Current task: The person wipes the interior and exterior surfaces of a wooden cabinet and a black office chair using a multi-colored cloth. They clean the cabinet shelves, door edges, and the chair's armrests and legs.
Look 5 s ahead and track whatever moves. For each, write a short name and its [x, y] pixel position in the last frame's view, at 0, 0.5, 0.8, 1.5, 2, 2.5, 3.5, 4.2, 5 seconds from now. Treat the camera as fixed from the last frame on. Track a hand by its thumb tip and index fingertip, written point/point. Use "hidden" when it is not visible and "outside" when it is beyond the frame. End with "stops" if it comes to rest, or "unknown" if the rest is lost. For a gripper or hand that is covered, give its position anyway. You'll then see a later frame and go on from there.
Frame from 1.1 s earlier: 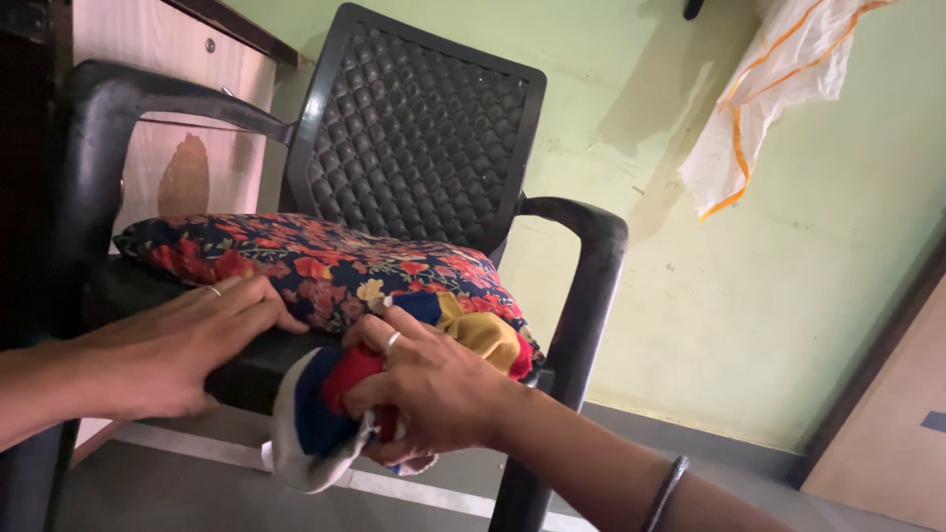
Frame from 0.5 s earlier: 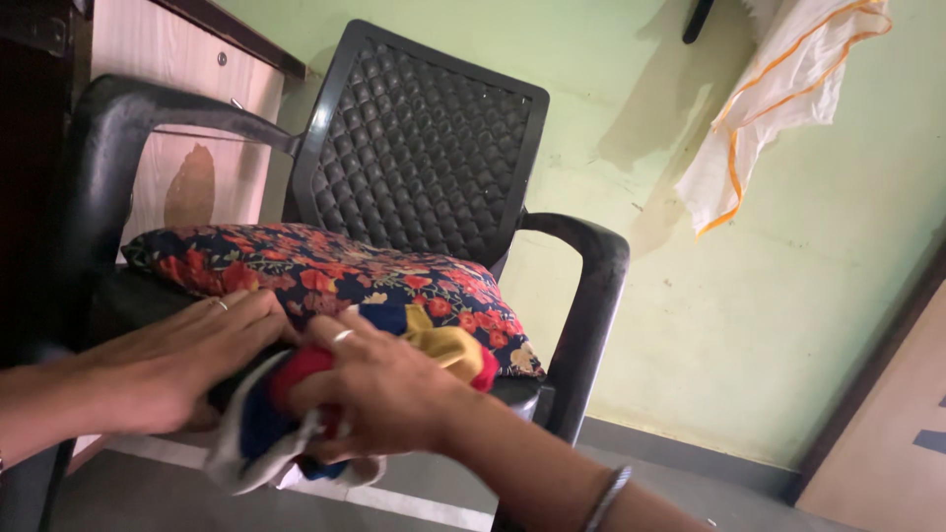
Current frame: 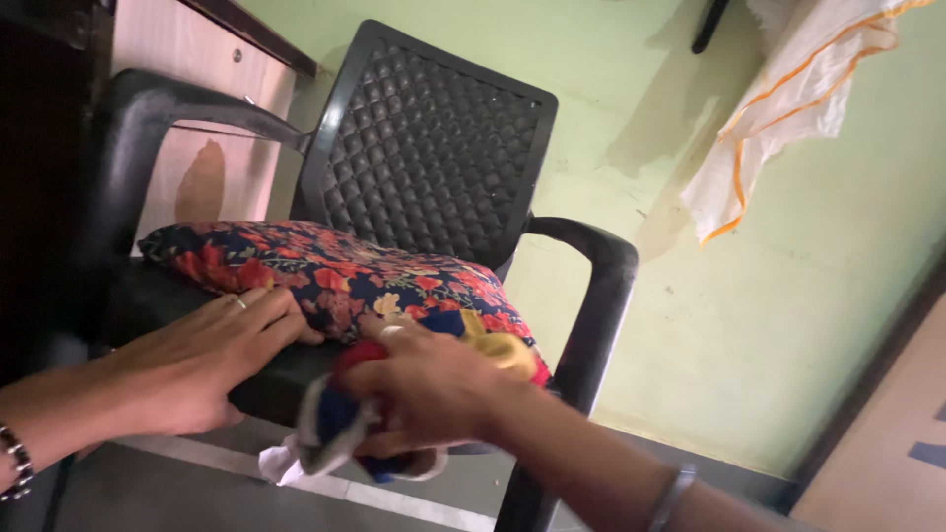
multi-colored striped cloth: [414, 393] [344, 393] [304, 393] [40, 229] outside [117, 160] [199, 199] [202, 187] [193, 175]
left hand: [229, 414]/[306, 332] [240, 430]/[304, 325] [164, 376]/[251, 311] [66, 163]/[90, 178] outside outside [216, 178]/[220, 170] [228, 172]/[226, 167] [260, 165]/[252, 157]
right hand: [364, 455]/[350, 400] [319, 447]/[315, 383] [244, 448]/[216, 392] outside/[5, 155] [11, 7]/[89, 62] [151, 56]/[197, 62] [235, 174]/[233, 133] [253, 163]/[255, 130] [270, 170]/[282, 142]

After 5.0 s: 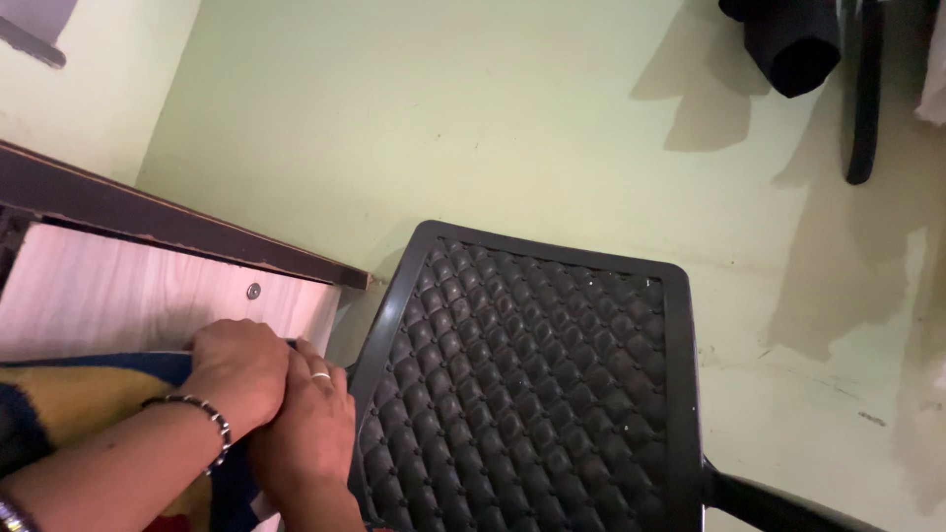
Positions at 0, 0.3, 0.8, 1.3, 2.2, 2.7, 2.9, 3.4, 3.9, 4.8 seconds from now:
multi-colored striped cloth: [140, 421] [158, 415] [131, 472] [92, 493] [130, 457] [109, 487] [69, 505] outside outside outside
left hand: [260, 381]/[254, 369] [274, 402]/[284, 380] [204, 409]/[233, 360] [130, 463]/[117, 379] [164, 429]/[88, 398] [127, 395]/[99, 311] [80, 415]/[41, 331] [50, 403]/[11, 356] [9, 445]/outside outside
right hand: [258, 396]/[285, 347] [291, 408]/[316, 350] [240, 410]/[268, 354] [197, 444]/[198, 359] [182, 420]/[180, 352] [165, 411]/[165, 352] [122, 428]/[129, 357] [109, 412]/[111, 340] [48, 419]/[70, 327] outside

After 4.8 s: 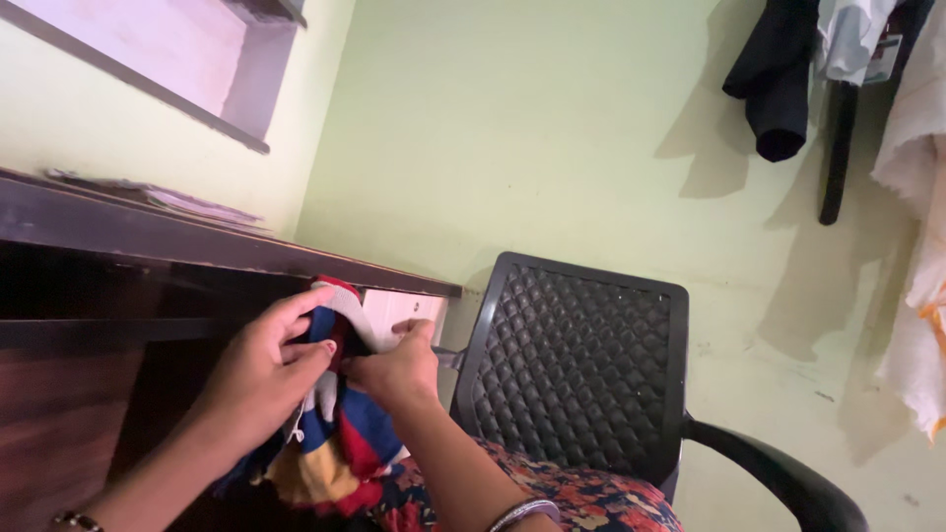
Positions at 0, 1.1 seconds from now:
multi-colored striped cloth: [328, 406] [139, 387]
left hand: [333, 345]/[326, 291] [104, 277]/[90, 221]
right hand: [346, 362]/[390, 335] [227, 341]/[224, 276]

